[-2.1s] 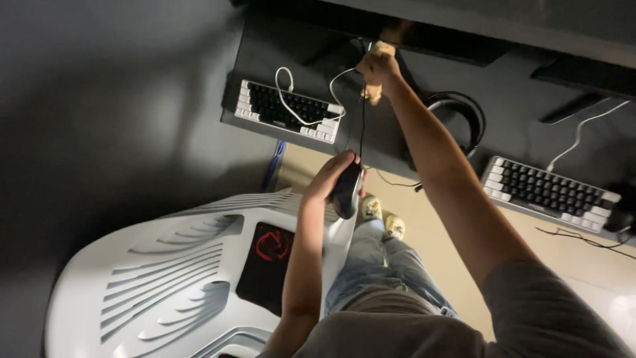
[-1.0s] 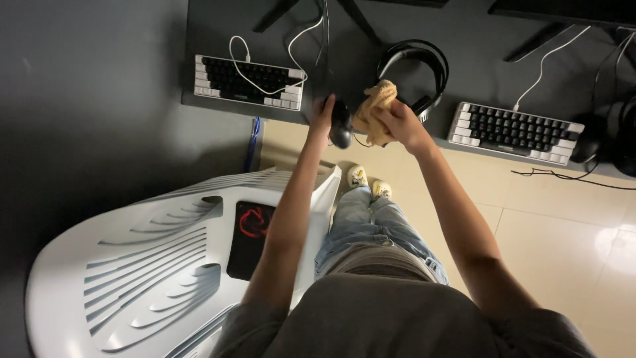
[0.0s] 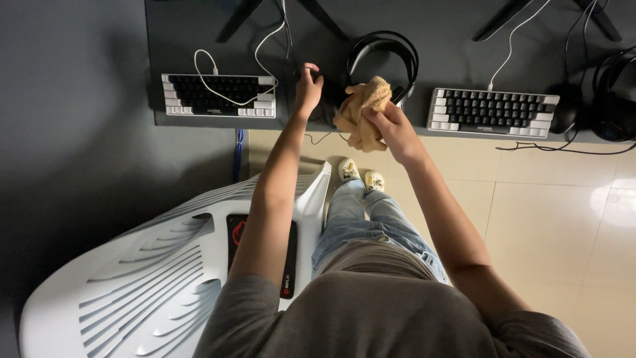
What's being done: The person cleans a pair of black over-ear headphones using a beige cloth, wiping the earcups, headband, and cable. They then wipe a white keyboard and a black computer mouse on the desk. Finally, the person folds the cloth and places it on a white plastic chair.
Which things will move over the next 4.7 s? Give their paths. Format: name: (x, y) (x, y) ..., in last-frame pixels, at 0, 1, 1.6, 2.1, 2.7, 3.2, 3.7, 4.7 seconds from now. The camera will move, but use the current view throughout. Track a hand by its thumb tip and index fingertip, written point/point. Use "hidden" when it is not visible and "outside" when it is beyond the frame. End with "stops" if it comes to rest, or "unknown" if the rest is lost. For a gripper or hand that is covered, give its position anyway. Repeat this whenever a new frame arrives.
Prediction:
beige cloth: (363, 113) (309, 155) (309, 133) (262, 61) (290, 22) (282, 91) (318, 180) (422, 305)
black computer mouse: (310, 78) (331, 109) stops
black headphone cable: (320, 138) (269, 76) (237, 68) (220, 100) (247, 68) (255, 136) (301, 232) outside
left hand: (321, 76)/(315, 68) (286, 75)/(278, 69) (272, 67)/(276, 73) (260, 83)/(264, 84) (281, 86)/(287, 92) (267, 120)/(274, 116) (301, 159)/(296, 153) (352, 238)/(353, 231)
right hand: (369, 108)/(361, 105) (315, 160)/(307, 153) (320, 143)/(313, 139) (263, 45)/(258, 49) (292, 0)/(287, 5) (285, 76)/(278, 82) (314, 173)/(307, 172) (426, 304)/(413, 299)

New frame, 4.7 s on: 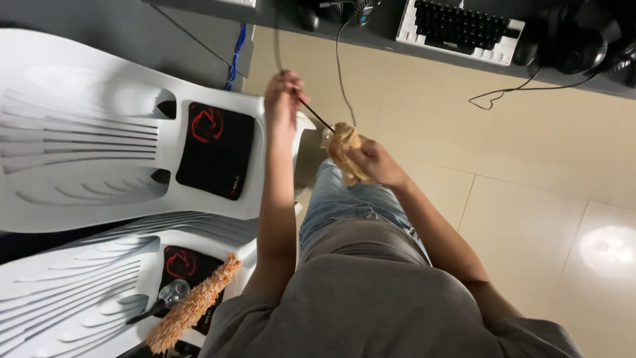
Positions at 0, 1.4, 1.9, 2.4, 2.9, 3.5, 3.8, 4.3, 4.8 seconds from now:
beige cloth: (345, 152) (363, 96) (367, 126) (361, 115) (348, 106) (353, 97) (348, 91) (347, 79) (352, 56)
black headphone cable: (316, 114) (348, 85) (362, 83) (337, 86) (334, 77) (326, 90) (326, 78) (320, 66) (335, 58)
left hand: (290, 80)/(293, 75) (356, 120)/(354, 126) (359, 110)/(359, 118) (342, 118)/(339, 123) (341, 106)/(337, 116) (310, 92)/(314, 109) (324, 90)/(314, 101) (346, 89)/(337, 81) (337, 79)/(328, 77)
right hand: (347, 147)/(338, 149) (366, 120)/(371, 106) (384, 105)/(362, 111) (376, 88)/(355, 91) (351, 86)/(339, 94) (360, 74)/(347, 80) (355, 74)/(345, 76) (349, 68)/(341, 71) (355, 37)/(350, 41)

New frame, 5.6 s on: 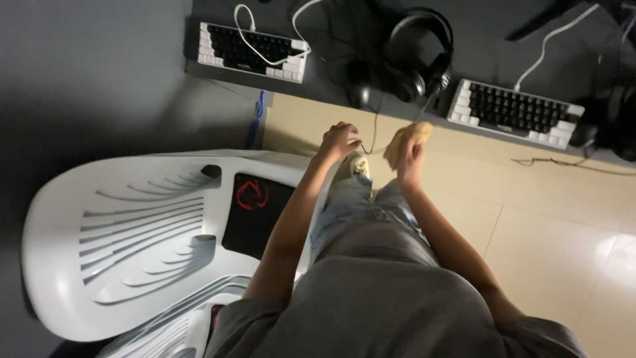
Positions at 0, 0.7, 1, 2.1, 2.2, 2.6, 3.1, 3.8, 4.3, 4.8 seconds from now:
beige cloth: (405, 142) (332, 105) (323, 86) outside outside (303, 35) (279, 89) (234, 43) (241, 20) outside
black headphone cable: (372, 149) (343, 69) stops
left hand: (358, 141)/(353, 133) (301, 66)/(300, 46) (296, 55)/(293, 51) (283, 76)/(285, 82) (283, 76)/(286, 84) (277, 75)/(276, 69) (299, 38)/(296, 38) outside (252, 7)/outside outside
right hand: (409, 137)/(403, 139) (330, 95)/(325, 103) (322, 71)/(316, 79) outside outside (311, 13)/(299, 17) (271, 74)/(266, 84) (245, 47)/(246, 33) (265, 29)/(254, 35) (244, 30)/(249, 28)

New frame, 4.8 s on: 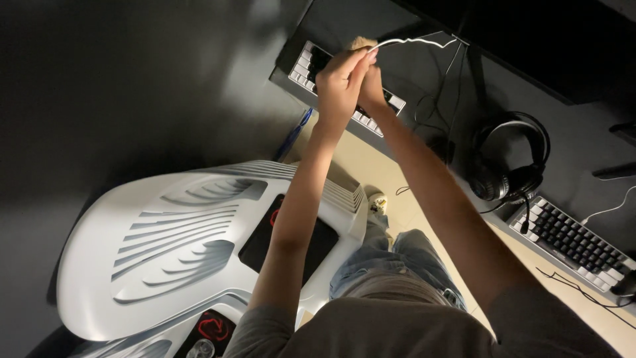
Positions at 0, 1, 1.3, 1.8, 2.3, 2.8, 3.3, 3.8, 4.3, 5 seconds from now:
beige cloth: (363, 45) (356, 50) (361, 60) (357, 77) (360, 96) (395, 163) (366, 149) (375, 147) (384, 145) (369, 161)
white keyboard with black keys: (346, 89) (346, 89) (346, 89) (346, 89) (352, 130) (350, 148) (359, 163) (370, 166) (380, 152) (351, 129)
left hand: (368, 55)/(369, 46) (342, 55)/(345, 30) (355, 39)/(355, 33) (343, 46)/(335, 22) (317, 129)/(308, 119) (334, 159)/(314, 148) (366, 180)/(351, 150) (372, 167)/(367, 149) (367, 136)/(365, 119) (358, 107)/(334, 97)
right hand: (347, 71)/(352, 71) (349, 64)/(357, 59) (354, 68)/(359, 62) (345, 68)/(352, 73) (354, 99)/(354, 99) (380, 160)/(395, 162) (378, 164)/(375, 156) (398, 145)/(379, 139) (387, 173)/(390, 161) (359, 185)/(374, 165)

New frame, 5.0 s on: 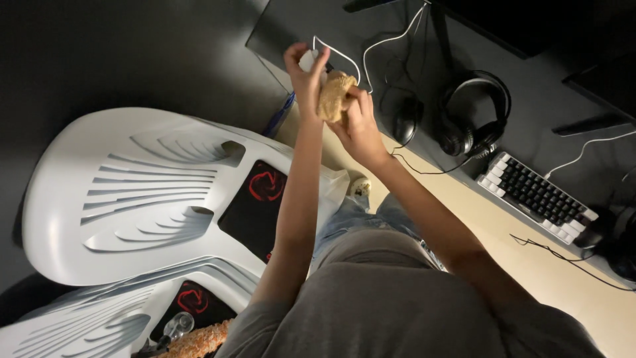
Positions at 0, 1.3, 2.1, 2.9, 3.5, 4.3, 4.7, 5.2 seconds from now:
beige cloth: (335, 95) (393, 101) (383, 96) (342, 144) (362, 106) (380, 109) (409, 110) (409, 102)
white keyboard with black keys: (323, 78) (346, 121) (353, 131) (374, 114) (352, 120) (355, 141) (343, 146) (363, 109)
left hand: (326, 50)/(304, 44) (316, 174)/(307, 127) (331, 166)/(324, 120) (311, 143)/(334, 130) (302, 150)/(311, 132) (307, 170)/(319, 145) (270, 161)/(296, 145) (336, 127)/(325, 109)
right hand: (328, 122)/(340, 98) (403, 58)/(376, 66) (355, 92)/(355, 95) (317, 144)/(318, 134) (378, 118)/(380, 98) (378, 111)/(378, 93) (397, 104)/(393, 87) (400, 116)/(417, 77)

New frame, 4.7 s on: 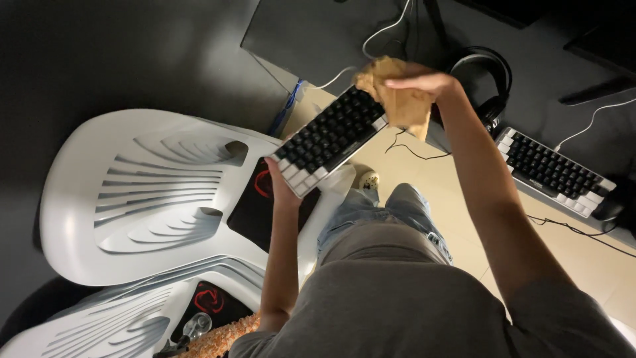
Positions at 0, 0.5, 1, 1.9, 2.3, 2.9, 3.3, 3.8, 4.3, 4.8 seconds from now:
beige cloth: (399, 92) (393, 78) (377, 80) (352, 88) (316, 62) (362, 76) (360, 84) (387, 94) (344, 71) (365, 73)
white keyboard with black keys: (338, 134) (355, 97) (363, 92) (332, 78) (340, 79) (327, 91) (310, 94) (331, 105) (338, 82) (309, 48)
left hand: (267, 155)/(292, 137) (330, 116)/(318, 101) (362, 94)/(357, 74) (315, 78)/(301, 74) (318, 84)/(312, 84) (318, 107)/(303, 84) (289, 114)/(281, 96) (300, 135)/(292, 106) (303, 110)/(305, 100) (318, 77)/(296, 46)
right hand: (387, 86)/(382, 71) (385, 92)/(398, 52) (374, 106)/(391, 75) (371, 115)/(362, 104) (328, 79)/(323, 72) (359, 64)/(361, 52) (361, 107)/(364, 98) (372, 42)/(370, 39) (341, 102)/(342, 81) (394, 60)/(373, 64)

